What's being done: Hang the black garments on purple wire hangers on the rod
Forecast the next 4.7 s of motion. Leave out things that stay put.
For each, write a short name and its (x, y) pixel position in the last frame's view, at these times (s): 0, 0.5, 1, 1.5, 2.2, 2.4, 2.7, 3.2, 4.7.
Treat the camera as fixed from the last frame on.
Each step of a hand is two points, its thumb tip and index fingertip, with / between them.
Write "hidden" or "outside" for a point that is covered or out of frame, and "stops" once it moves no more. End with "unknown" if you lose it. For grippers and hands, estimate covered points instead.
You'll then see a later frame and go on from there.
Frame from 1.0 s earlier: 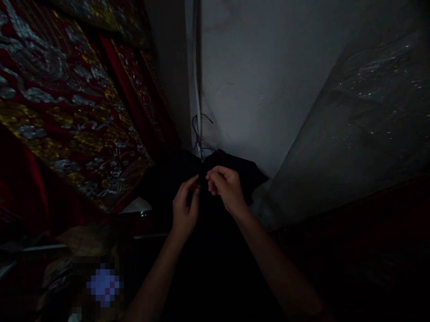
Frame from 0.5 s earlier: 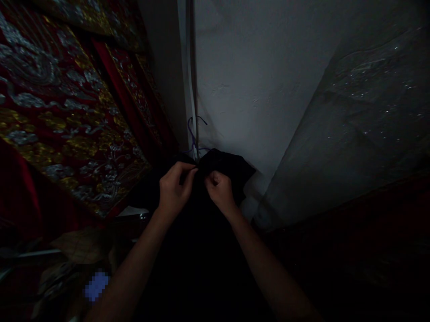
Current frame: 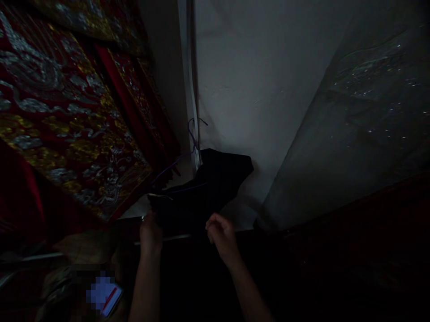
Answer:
black short-sleeved garment: (195, 234) (206, 264) (203, 274) (194, 247) (195, 247) (198, 247) (192, 247) (195, 244) (205, 228)
left hand: (154, 208)/(156, 210) (194, 217)/(194, 216) (198, 220)/(198, 215) (179, 225)/(181, 225) (157, 201)/(157, 202) (160, 211)/(154, 215) (154, 203)/(152, 203) (164, 175)/(171, 166) (165, 164)/(162, 165)
right hand: (208, 222)/(209, 228) (213, 225)/(212, 223) (202, 227)/(191, 218) (212, 177)/(208, 168) (229, 183)/(228, 188) (230, 185)/(231, 190) (226, 184)/(227, 187) (227, 190)/(226, 179) unknown

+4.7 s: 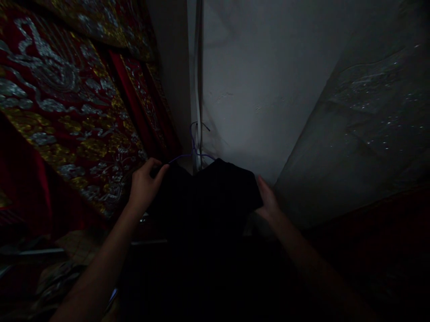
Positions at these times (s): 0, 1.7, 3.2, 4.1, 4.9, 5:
purple wire hanger: (196, 155) (219, 146) (204, 158) stops
left hand: (167, 166)/(164, 167) (148, 208)/(168, 206) (197, 247)/(194, 235) (196, 234)/(197, 237) (200, 179)/(205, 179) (197, 177)/(200, 177)

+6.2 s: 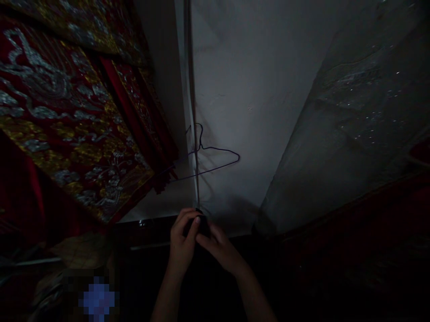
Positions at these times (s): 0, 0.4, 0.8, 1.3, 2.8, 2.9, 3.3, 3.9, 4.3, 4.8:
black short-sleeved garment: (202, 277) (205, 253) (193, 253) (206, 246) (215, 226) (215, 226) (222, 223) (173, 258) (178, 237) (205, 235)
purple wire hanger: (201, 155) (201, 155) (201, 155) (208, 160) (200, 157) (199, 157) (219, 139) (160, 205) (166, 162) (194, 155)
left hand: (199, 217)/(202, 218) (193, 235)/(196, 230) (177, 226)/(177, 228) (157, 196)/(157, 197) (166, 174)/(167, 172) (162, 176)/(163, 175) (171, 164)/(174, 159) (162, 208)/(155, 222) (147, 175)/(144, 167) (196, 224)/(201, 210)
right hand: (198, 232)/(192, 221) (208, 196)/(202, 188) (206, 186)/(209, 193) (228, 187)/(236, 196) unknown

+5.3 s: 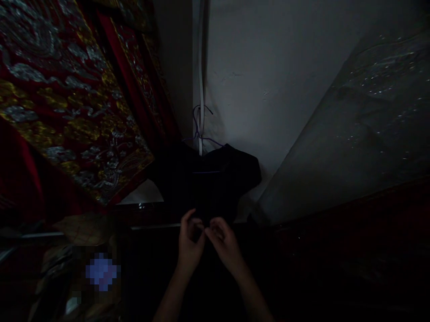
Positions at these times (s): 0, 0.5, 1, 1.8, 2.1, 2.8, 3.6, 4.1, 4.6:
black short-sleeved garment: (203, 219) (205, 220) (206, 220) (207, 221) (206, 221) (207, 221) (206, 217) (201, 219) (194, 219)
left hand: (204, 229)/(194, 211) (207, 230)/(209, 225) (207, 232)/(210, 223) (208, 232)/(211, 225) (207, 232)/(210, 227) (207, 233)/(210, 228) (209, 191)/(211, 180) (180, 148)/(181, 149) unknown
right hand: (206, 230)/(207, 227) (209, 223)/(211, 223) (210, 224)/(211, 229) (211, 223)/(213, 232) (209, 226)/(212, 232) (213, 223)/(211, 233) (212, 160)/(207, 168) (206, 179)/(204, 186) (204, 198)/(204, 209)

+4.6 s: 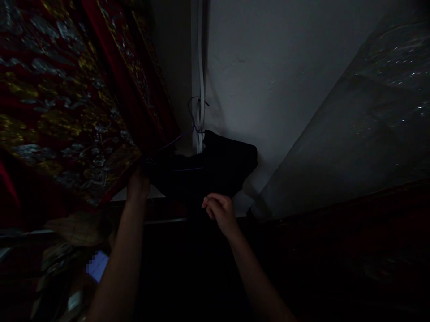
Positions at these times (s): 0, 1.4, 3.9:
black short-sleeved garment: (195, 219) (196, 237) (206, 218)
right hand: (205, 197)/(205, 208) (215, 163)/(210, 163) (271, 144)/(243, 151)

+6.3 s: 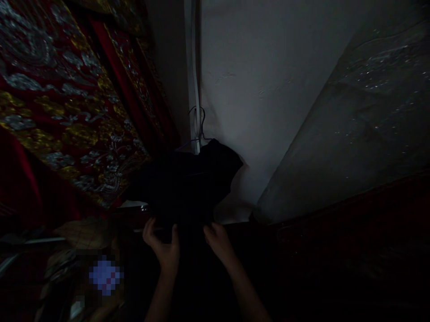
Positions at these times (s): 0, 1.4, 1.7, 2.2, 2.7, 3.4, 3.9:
black short-sleeved garment: (191, 222) (196, 220) (197, 222) (189, 217) (201, 235) (209, 245) (202, 237)
left hand: (178, 224)/(159, 218) (188, 211)/(186, 208) (191, 167)/(192, 159) (132, 165)/(134, 166) (176, 201)/(176, 203) (196, 228)/(200, 220) (162, 200)/(166, 202)
right hand: (203, 226)/(205, 234) (198, 155)/(198, 162) (197, 158)/(201, 167) (197, 190)/(200, 194) (220, 197)/(221, 204) (211, 182)/(203, 177) (222, 172)/(227, 179)

